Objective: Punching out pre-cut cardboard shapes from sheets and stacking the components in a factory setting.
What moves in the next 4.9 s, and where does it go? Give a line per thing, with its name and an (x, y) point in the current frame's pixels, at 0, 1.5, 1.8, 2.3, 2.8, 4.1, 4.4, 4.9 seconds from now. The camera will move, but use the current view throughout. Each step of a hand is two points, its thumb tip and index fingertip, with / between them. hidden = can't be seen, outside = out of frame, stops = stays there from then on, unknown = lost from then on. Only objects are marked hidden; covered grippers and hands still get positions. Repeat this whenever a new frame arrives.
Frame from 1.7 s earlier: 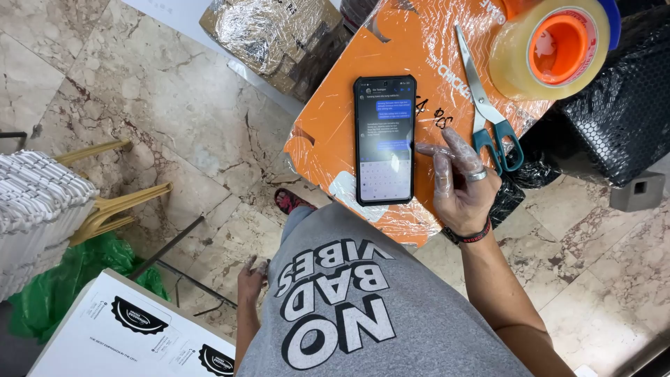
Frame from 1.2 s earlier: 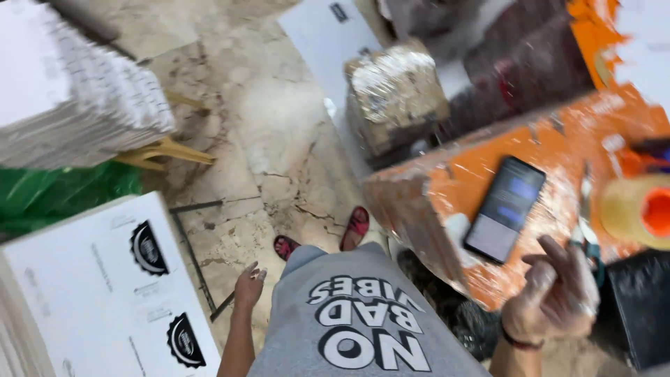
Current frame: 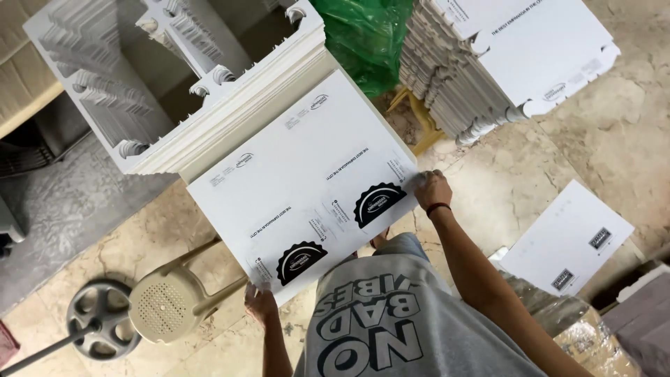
left hand: (265, 285)/(252, 278) (263, 276)/(234, 268) (363, 194)/(340, 169) (385, 189)/(377, 147) (373, 158)/(354, 118) (299, 175)/(279, 151) (257, 166)/(240, 144) (278, 179)/(253, 151)
right hand: (418, 184)/(421, 178) (406, 185)/(410, 188) (407, 190)/(406, 190) (413, 192)/(419, 197) (389, 141)/(386, 161) (404, 213)/(397, 229) (371, 230)/(374, 243) (354, 251)/(355, 251)

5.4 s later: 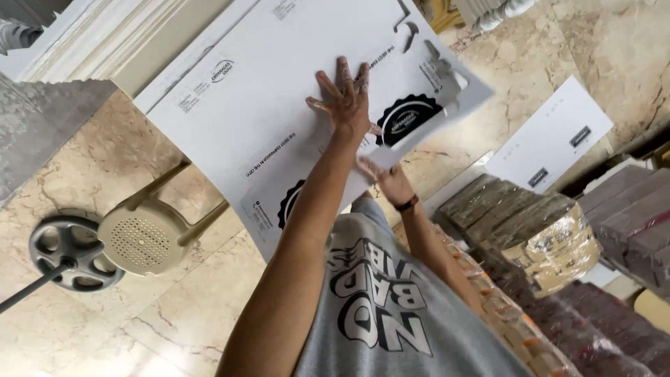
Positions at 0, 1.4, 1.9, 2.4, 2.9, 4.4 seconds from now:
bunch of white printed die-cut cardboard sheets: (312, 94) (311, 107) (317, 103) (311, 115) (309, 123) (298, 104)
left hand: (376, 132)/(363, 63) (331, 162)/(302, 118) (334, 152)/(315, 99) (300, 214)/(278, 161) (283, 202)/(285, 158) (228, 189)/(258, 195)
right hand: (377, 157)/(360, 155) (370, 164)/(365, 163) (369, 166)/(359, 156) (297, 224)/(304, 227) (276, 243)/(277, 238) (231, 196)/(261, 202)

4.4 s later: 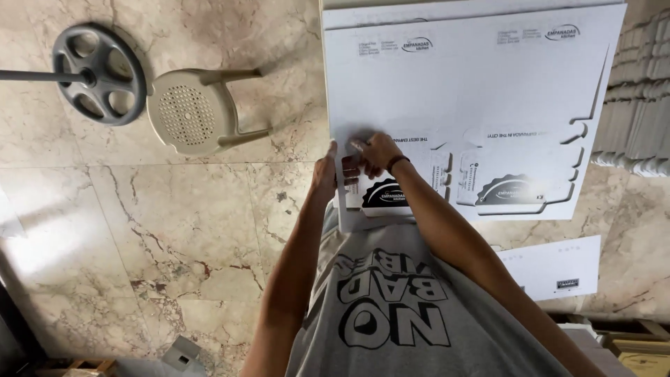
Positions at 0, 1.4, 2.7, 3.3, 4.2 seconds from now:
bunch of white printed die-cut cardboard sheets: (461, 120) (458, 125) (461, 115) (463, 117) (468, 108)
left hand: (341, 138)/(350, 158) (353, 206)/(355, 188) (479, 144)/(466, 158) (455, 135)/(469, 153) (479, 185)/(466, 185)
right hand: (346, 148)/(363, 171) (449, 175)/(448, 185) (465, 161)/(456, 170) (483, 139)/(491, 161) (488, 131)/(491, 156)

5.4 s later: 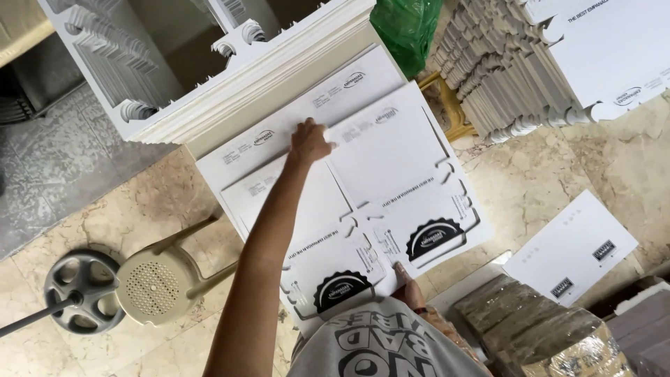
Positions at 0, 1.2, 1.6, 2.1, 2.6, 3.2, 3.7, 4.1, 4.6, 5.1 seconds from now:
bunch of white printed die-cut cardboard sheets: (354, 204) (365, 217) (379, 228) (439, 208) (419, 303) (334, 218) (325, 192) (329, 179) stops
left hand: (337, 144)/(325, 128) (376, 175)/(371, 161) (398, 212)/(398, 198) (238, 276)/(233, 281) (346, 272)/(342, 269) (340, 282)/(337, 273) (303, 311)/(293, 308) (288, 317)/(273, 309) (387, 213)/(354, 202) (447, 180)/(413, 145)
right hand: (398, 263)/(390, 260) (394, 279)/(390, 272) (412, 311)/(408, 294) (610, 278)/(607, 260) (556, 366)/(471, 351) (308, 187)/(312, 161) (469, 158)/(478, 159) (470, 197)/(466, 190) (459, 187)/(457, 180) (460, 190)/(474, 198)

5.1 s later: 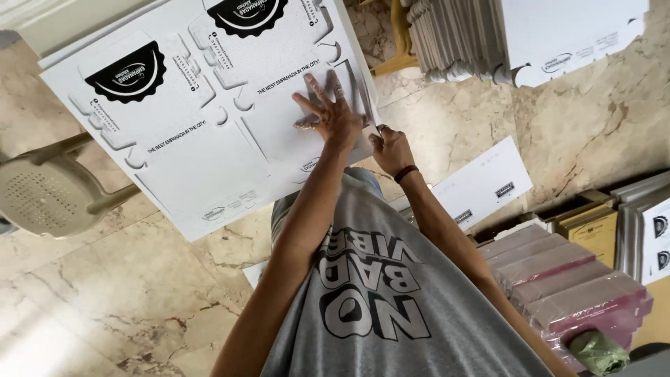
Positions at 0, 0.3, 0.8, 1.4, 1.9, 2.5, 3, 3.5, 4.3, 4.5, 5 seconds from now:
left hand: (363, 120)/(331, 74) (354, 120)/(333, 76) (352, 135)/(342, 80) (362, 133)/(341, 78) (355, 127)/(341, 81) (304, 174)/(307, 126) (287, 164)/(311, 127) (282, 159)/(310, 125) (271, 144)/(314, 118) (283, 148)/(313, 114) (282, 146)/(314, 116)
right hand: (374, 133)/(385, 143) (376, 137)/(374, 129) (375, 131)/(380, 125) (371, 130)/(376, 125) (374, 127)/(375, 134) (319, 164)/(321, 179) (308, 172)/(305, 190) (284, 181)/(281, 205) (285, 176)/(280, 184) (283, 171)/(286, 173) (279, 199)/(281, 212)

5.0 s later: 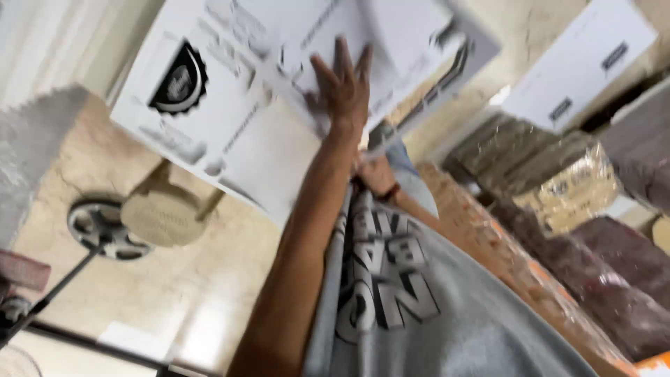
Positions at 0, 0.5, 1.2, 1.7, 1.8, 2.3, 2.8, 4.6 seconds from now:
bunch of white printed die-cut cardboard sheets: (283, 84) (285, 92) (295, 99) (290, 105) (288, 101) (284, 138) (280, 121) (301, 92)
bunch of white cut-out box blanks with black logo: hidden (336, 42) (353, 36) (350, 43) (350, 42) (393, 45) hidden outside
left hand: (346, 113)/(369, 66) (375, 106)/(364, 74) (421, 129)/(411, 112) (398, 147)/(387, 137) (395, 153)/(385, 142) (410, 163)/(394, 142) (443, 101)/(430, 85) (346, 148)/(292, 130)
right hand: (359, 169)/(365, 181) (407, 111)/(401, 109) (442, 74)/(448, 60) (417, 74)/(413, 77) (419, 72)/(416, 79) (492, 23)/(487, 41) unknown

